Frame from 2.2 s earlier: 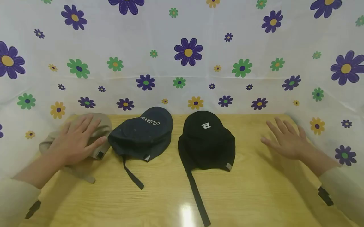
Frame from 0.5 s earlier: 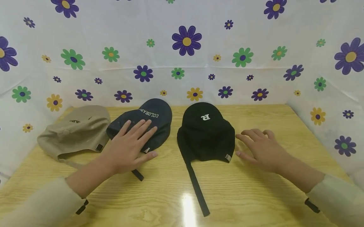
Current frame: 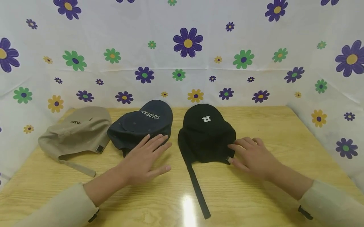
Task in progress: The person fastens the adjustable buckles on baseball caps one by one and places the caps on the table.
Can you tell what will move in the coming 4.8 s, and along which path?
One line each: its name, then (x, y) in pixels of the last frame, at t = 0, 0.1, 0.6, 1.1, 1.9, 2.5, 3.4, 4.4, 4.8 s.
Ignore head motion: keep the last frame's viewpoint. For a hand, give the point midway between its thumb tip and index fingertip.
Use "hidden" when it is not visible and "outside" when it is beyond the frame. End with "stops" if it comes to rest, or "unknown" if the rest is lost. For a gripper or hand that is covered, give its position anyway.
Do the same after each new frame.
black baseball cap with white R logo: (206, 134) (206, 134) (206, 134) (206, 135) (202, 137) (198, 140) (196, 140) stops
left hand: (166, 152) (167, 151) (170, 151) (182, 169) (180, 178) (184, 176) (178, 166) (179, 160) (184, 162)
right hand: (220, 151) (220, 152) (220, 155) (218, 159) (210, 164) (206, 166) (203, 167) (196, 164) (191, 165)

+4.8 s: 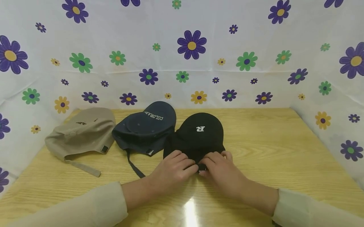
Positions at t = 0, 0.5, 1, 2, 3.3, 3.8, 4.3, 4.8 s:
right hand: (194, 166) (198, 164) (198, 162) (199, 160) (198, 161) (202, 162) (203, 163) (199, 161)

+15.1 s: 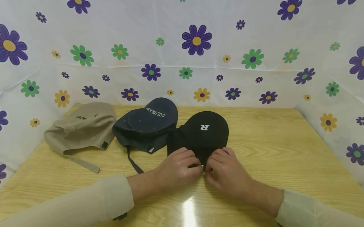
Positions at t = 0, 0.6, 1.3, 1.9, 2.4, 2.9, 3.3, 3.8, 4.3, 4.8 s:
right hand: (201, 167) (204, 166) (206, 166) (208, 165) (202, 165) (199, 165) (200, 165) (201, 165) (203, 165) (204, 164)

